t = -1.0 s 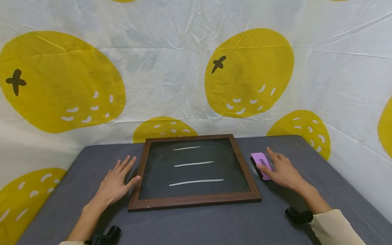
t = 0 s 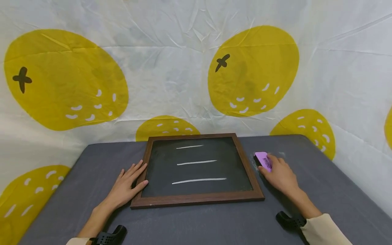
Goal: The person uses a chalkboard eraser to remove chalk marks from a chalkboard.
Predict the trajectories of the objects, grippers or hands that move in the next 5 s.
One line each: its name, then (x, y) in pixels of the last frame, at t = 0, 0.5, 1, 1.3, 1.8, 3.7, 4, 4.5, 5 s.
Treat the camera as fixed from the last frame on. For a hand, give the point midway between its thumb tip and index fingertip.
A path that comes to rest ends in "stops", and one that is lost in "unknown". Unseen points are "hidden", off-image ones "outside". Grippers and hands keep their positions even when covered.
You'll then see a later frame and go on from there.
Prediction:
purple chalkboard eraser: (264, 163) (257, 152) (238, 145) (229, 144) (221, 142) (213, 141) (211, 141) (208, 141) (205, 141)
right hand: (269, 162) (262, 153) (244, 146) (234, 144) (227, 144) (217, 144) (215, 144) (212, 145) (209, 146)

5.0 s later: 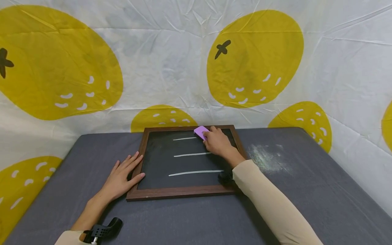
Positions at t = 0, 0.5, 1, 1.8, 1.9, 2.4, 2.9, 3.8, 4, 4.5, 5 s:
purple chalkboard eraser: (203, 133) (199, 134) (194, 134) (185, 134) (184, 134) (179, 135) (176, 136) (178, 140) (180, 139) (190, 134) (207, 133)
right hand: (207, 138) (203, 139) (198, 140) (189, 139) (188, 139) (183, 140) (182, 140) (185, 141) (186, 140) (197, 136) (212, 136)

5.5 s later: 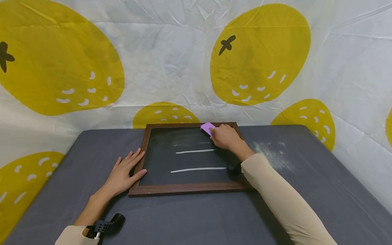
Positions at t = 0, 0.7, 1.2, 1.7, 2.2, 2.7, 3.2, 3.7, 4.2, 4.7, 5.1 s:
purple chalkboard eraser: (209, 130) (191, 132) (178, 136) (177, 139) (183, 142) (209, 137) (221, 138) (219, 139) (218, 139) (215, 139) (211, 140)
right hand: (217, 136) (197, 138) (184, 139) (184, 142) (191, 145) (215, 139) (226, 143) (223, 145) (221, 145) (218, 146) (215, 147)

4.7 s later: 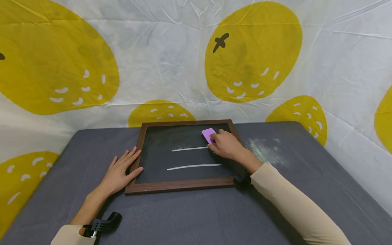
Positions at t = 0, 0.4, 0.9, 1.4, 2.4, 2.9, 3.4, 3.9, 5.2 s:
purple chalkboard eraser: (210, 137) (207, 137) (201, 138) (193, 138) (177, 140) (173, 143) (179, 144) (198, 138) (190, 140)
right hand: (213, 144) (210, 144) (204, 145) (196, 146) (179, 148) (178, 150) (186, 147) (205, 143) (195, 148)

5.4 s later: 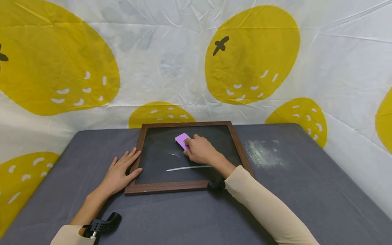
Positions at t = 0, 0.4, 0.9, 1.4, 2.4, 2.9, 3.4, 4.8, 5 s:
purple chalkboard eraser: (184, 142) (175, 145) (172, 153) (176, 159) (215, 151) (223, 154) (220, 155) (185, 156) (181, 157)
right hand: (188, 149) (180, 151) (180, 157) (184, 162) (220, 154) (226, 157) (222, 159) (187, 162) (181, 162)

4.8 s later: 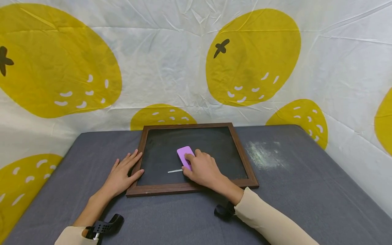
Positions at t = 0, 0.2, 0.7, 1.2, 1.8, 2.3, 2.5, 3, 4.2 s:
purple chalkboard eraser: (187, 158) (182, 158) (172, 159) (167, 162) (171, 165) (188, 160) (195, 157) (212, 153) (207, 158)
right hand: (189, 164) (183, 164) (173, 165) (170, 170) (177, 168) (195, 162) (202, 160) (218, 157) (207, 162)

